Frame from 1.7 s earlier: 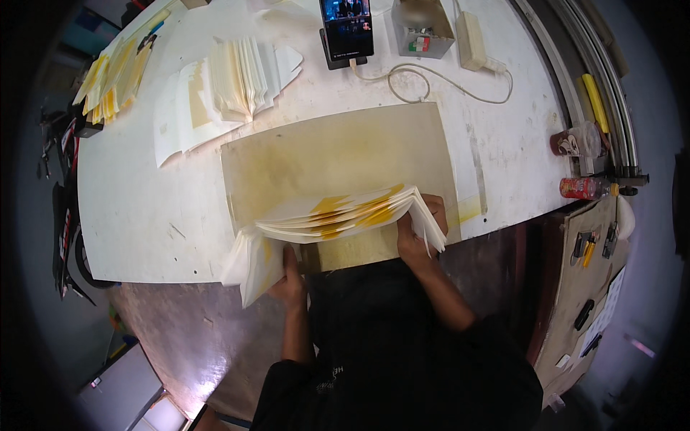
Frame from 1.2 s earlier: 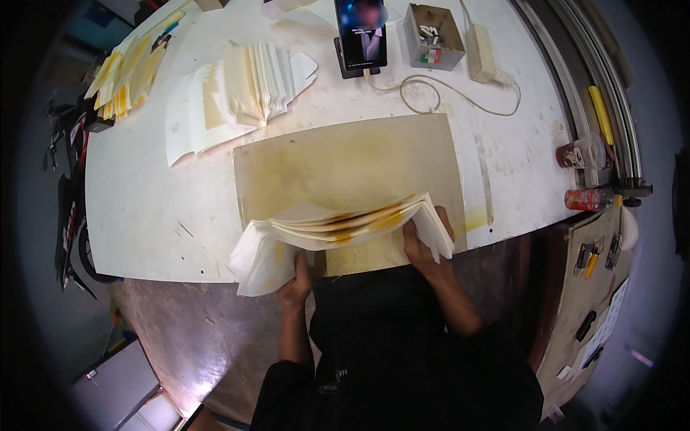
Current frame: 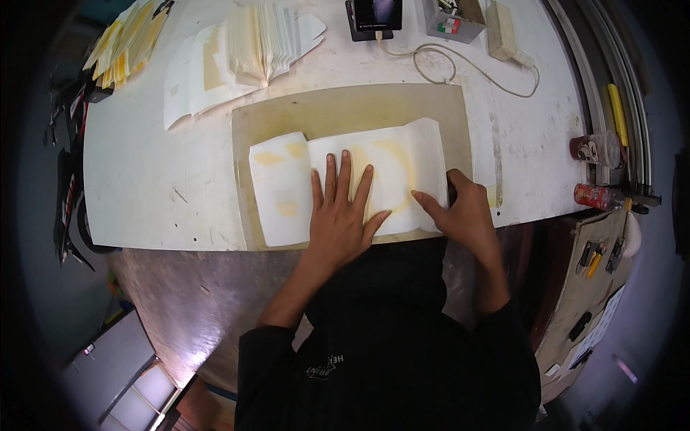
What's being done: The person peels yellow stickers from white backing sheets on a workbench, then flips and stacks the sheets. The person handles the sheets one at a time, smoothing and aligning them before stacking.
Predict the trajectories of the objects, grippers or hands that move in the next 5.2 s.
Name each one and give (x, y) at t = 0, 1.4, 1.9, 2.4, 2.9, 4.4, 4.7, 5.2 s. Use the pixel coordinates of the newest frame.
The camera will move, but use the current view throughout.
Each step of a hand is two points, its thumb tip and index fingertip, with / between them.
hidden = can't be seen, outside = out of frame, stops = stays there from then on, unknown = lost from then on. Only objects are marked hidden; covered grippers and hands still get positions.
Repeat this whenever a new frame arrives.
left hand: (385, 211)/(369, 168) (396, 176)/(400, 175) (384, 173)/(398, 179) (326, 188)/(348, 177) (346, 188)/(368, 181) (362, 183)/(363, 192) (359, 181)/(362, 187) (354, 181)/(358, 185)
right hand: (422, 195)/(440, 189) (391, 230)/(406, 197) (387, 235)/(406, 198) (477, 417)/(377, 400) (404, 183)/(405, 171) (404, 185)/(400, 193) (408, 182)/(403, 188) (412, 180)/(407, 185)

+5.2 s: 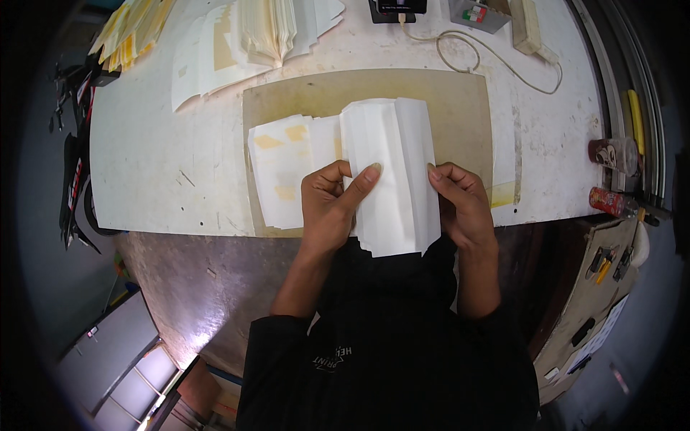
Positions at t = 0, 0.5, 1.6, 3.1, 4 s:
left hand: (373, 169)/(376, 175) (292, 159)/(305, 154) (365, 176)/(368, 184) (333, 166)/(340, 174) (374, 176)/(343, 126)
right hand: (433, 171)/(426, 177) (440, 161)/(442, 153) (416, 180)/(413, 179) (439, 155)/(436, 160) (419, 179)/(418, 174)

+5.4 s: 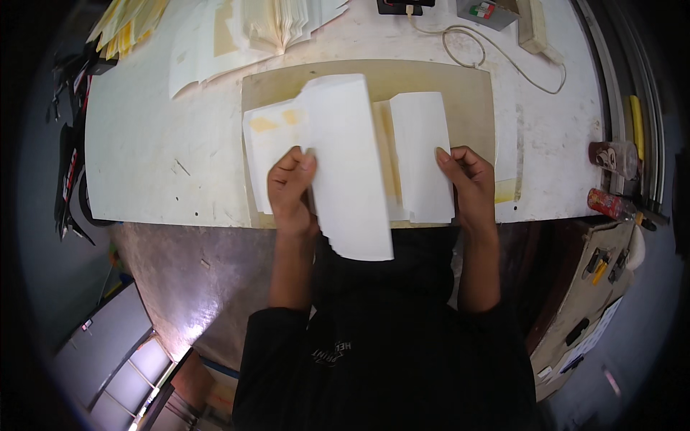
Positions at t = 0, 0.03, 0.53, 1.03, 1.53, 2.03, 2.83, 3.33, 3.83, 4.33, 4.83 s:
left hand: (326, 153)/(328, 164) (321, 152)/(323, 164) (360, 166)/(364, 157) (365, 166)/(337, 114) (371, 168)/(376, 165) (378, 164)/(377, 172) (354, 157)/(363, 172) (360, 157)/(373, 170) (359, 157)/(372, 170) (354, 157)/(371, 165) (365, 156)/(376, 166)
right hand: (438, 156)/(438, 160) (439, 153)/(439, 157) (437, 156)/(438, 164) (421, 168)/(418, 158) (410, 170)/(417, 160) (421, 167)/(418, 167) (430, 162)/(428, 159) (425, 166)/(420, 170) (420, 167)/(420, 171) (424, 165)/(420, 156) (420, 168)/(417, 163)

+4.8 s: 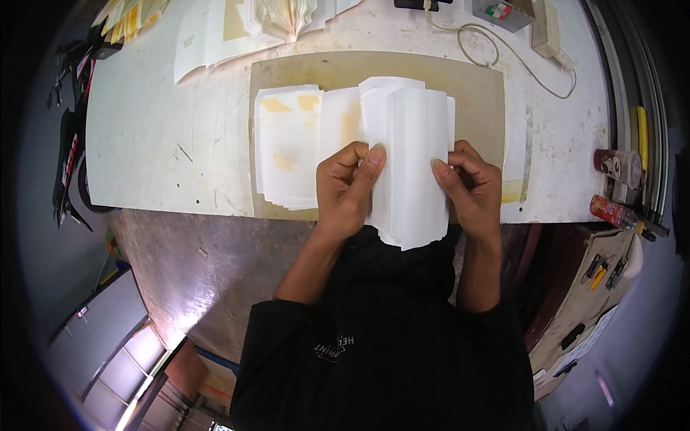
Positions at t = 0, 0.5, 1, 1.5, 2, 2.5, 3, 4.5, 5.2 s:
left hand: (377, 151)/(387, 162) (388, 160)/(391, 165) (394, 158)/(388, 167) (363, 147)/(361, 152) (369, 142)/(374, 159) (352, 143)/(362, 160) (348, 149)/(365, 137) (379, 149)/(386, 135) (385, 150)/(392, 157)
right hand: (432, 166)/(428, 161) (420, 167)/(427, 157) (429, 167)/(431, 167) (444, 152)/(443, 154) (439, 159)/(435, 157) (431, 158)/(436, 158) (436, 156)/(438, 158) (432, 164)/(436, 155) (430, 166)/(435, 157)

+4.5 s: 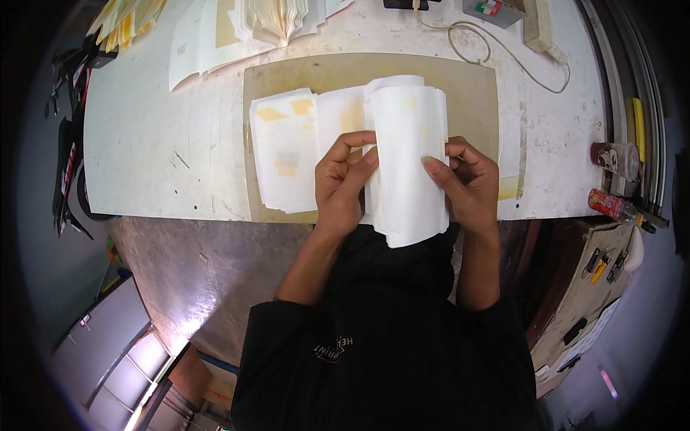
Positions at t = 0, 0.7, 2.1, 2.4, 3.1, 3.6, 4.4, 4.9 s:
left hand: (371, 150)/(377, 136) (377, 151)/(385, 158) (311, 135)/(341, 122) (286, 135)/(321, 117) (345, 143)/(361, 151) (366, 148)/(387, 151) (370, 147)/(393, 156) (322, 139)/(341, 149)
right hand: (425, 164)/(429, 154) (422, 165)/(428, 156) (440, 144)/(435, 150) (440, 142)/(435, 150) (423, 159)/(432, 161) (422, 168)/(427, 158) (423, 166)/(426, 157) (436, 151)/(437, 157)

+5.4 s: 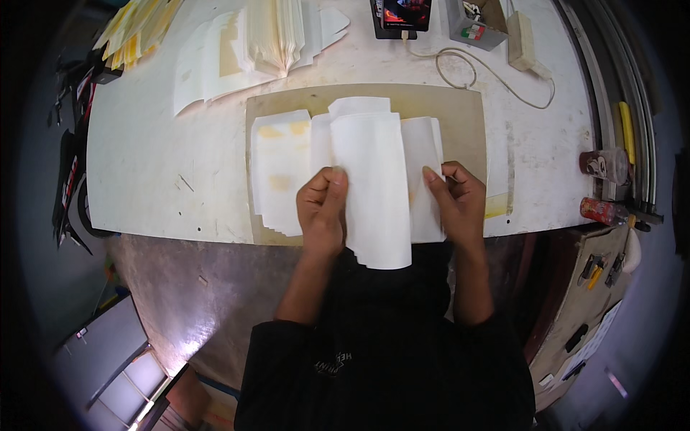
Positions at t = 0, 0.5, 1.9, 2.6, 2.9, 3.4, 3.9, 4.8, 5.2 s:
left hand: (340, 172)/(352, 182) (375, 179)/(373, 186) (341, 180)/(340, 173) (347, 169)/(346, 165) (343, 169)/(343, 165) (359, 174)/(358, 167) (369, 178)/(343, 137) (374, 181)/(377, 187) (344, 173)/(353, 180)
right hand: (424, 175)/(425, 176) (410, 189)/(417, 178) (414, 187)/(420, 175) (406, 184)/(416, 151) (389, 191)/(413, 146) (410, 170)/(430, 132) (423, 180)/(419, 180) (422, 182)/(421, 184) (431, 176)/(424, 173)

